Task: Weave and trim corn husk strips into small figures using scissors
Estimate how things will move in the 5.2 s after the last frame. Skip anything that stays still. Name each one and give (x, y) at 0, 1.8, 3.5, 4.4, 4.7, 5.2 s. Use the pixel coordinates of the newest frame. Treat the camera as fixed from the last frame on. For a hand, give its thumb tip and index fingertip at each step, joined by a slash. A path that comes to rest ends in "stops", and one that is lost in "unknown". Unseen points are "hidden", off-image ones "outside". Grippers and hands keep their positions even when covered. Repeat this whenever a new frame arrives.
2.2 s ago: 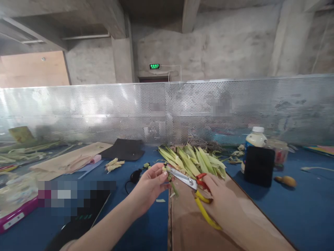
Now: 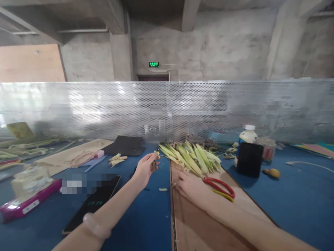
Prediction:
scissors with red and yellow handles: (213, 185) (213, 185) (195, 182) (197, 179) stops
small woven corn husk figure: (155, 161) (162, 167) (162, 157) (162, 160) stops
left hand: (158, 153)/(158, 156) (168, 162)/(166, 158) (162, 158)/(161, 155) (161, 159)/(162, 156) (161, 159)/(163, 157) (163, 160)/(163, 159)

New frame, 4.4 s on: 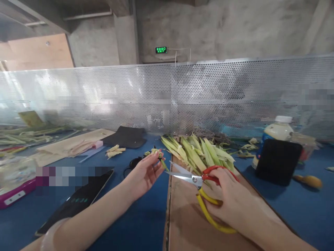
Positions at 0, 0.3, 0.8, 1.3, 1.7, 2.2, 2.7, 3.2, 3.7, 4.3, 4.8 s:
left hand: (157, 154)/(159, 151) (157, 154)/(160, 152) (160, 156)/(159, 155) (161, 157)/(161, 156) (160, 157)/(160, 156) (161, 157)/(161, 156) (164, 159)/(164, 159) (164, 160)/(164, 158) (164, 159)/(164, 158) (161, 159)/(159, 152) (161, 159)/(159, 152)
right hand: (205, 193)/(206, 178) (205, 194)/(206, 180) (206, 192)/(208, 177) (206, 192)/(207, 177) (206, 192)/(208, 177) (207, 192)/(206, 176) (205, 192)/(207, 180) (206, 193)/(207, 180) (205, 195)/(207, 180) (206, 187)/(211, 171) (205, 188)/(211, 174)

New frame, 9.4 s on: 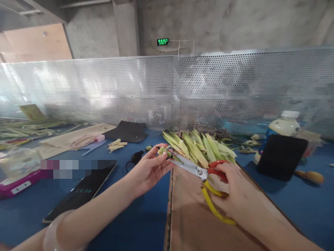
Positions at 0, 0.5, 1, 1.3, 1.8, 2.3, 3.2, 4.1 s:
scissors with red and yellow handles: (206, 176) (206, 177) (206, 176) (206, 175) (206, 176) (205, 177) (205, 176) (220, 183)
right hand: (208, 186)/(210, 171) (207, 185)/(210, 170) (207, 185)/(210, 172) (208, 184)/(211, 171) (208, 185)/(210, 171) (208, 185)/(210, 172) (207, 184)/(210, 172) (215, 188)/(220, 174)

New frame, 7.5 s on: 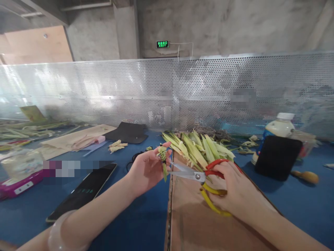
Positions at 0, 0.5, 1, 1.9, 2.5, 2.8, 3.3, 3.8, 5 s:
scissors with red and yellow handles: (204, 179) (203, 180) (201, 182) (209, 174) (206, 173) (206, 172) (206, 172) (206, 173) (211, 163)
small woven corn husk figure: (163, 158) (163, 157) (165, 157) (162, 147) (161, 152) (162, 154) (163, 156) (163, 155) (156, 144)
left hand: (159, 160)/(168, 144) (160, 160)/(167, 144) (163, 161)/(169, 145) (164, 153)/(162, 139) (168, 156)/(161, 150) (170, 159)/(163, 153) (171, 160)/(165, 155) (170, 160)/(163, 154) (160, 148)/(159, 140)
right hand: (208, 185)/(211, 173) (207, 186)/(210, 174) (205, 189)/(209, 176) (211, 180)/(213, 168) (210, 180)/(210, 170) (209, 179)/(210, 170) (210, 179)/(211, 170) (210, 180)/(211, 171) (213, 168)/(217, 160)

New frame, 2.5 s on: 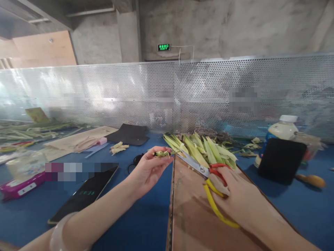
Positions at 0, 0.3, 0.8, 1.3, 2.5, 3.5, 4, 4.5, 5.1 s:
scissors with red and yellow handles: (208, 176) (208, 175) (208, 175) (208, 176) (213, 166) (203, 156) (196, 159) (198, 160) (199, 160)
small woven corn husk figure: (162, 154) (164, 157) (165, 158) (164, 158) (158, 146) (165, 144) (164, 145) (167, 147) (167, 148)
left hand: (169, 158)/(163, 152) (172, 162)/(165, 156) (173, 163)/(166, 157) (171, 162)/(164, 156) (161, 150)/(161, 143) (173, 149)/(168, 145) (167, 143)/(170, 141) (171, 146)/(173, 144) (170, 145)/(173, 143)
right hand: (212, 183)/(212, 173) (211, 182)/(212, 173) (212, 182)/(213, 173) (212, 183)/(213, 174) (215, 171)/(219, 162) (204, 164)/(209, 155) (199, 167)/(203, 159) (200, 167)/(205, 160) (201, 167)/(206, 160)

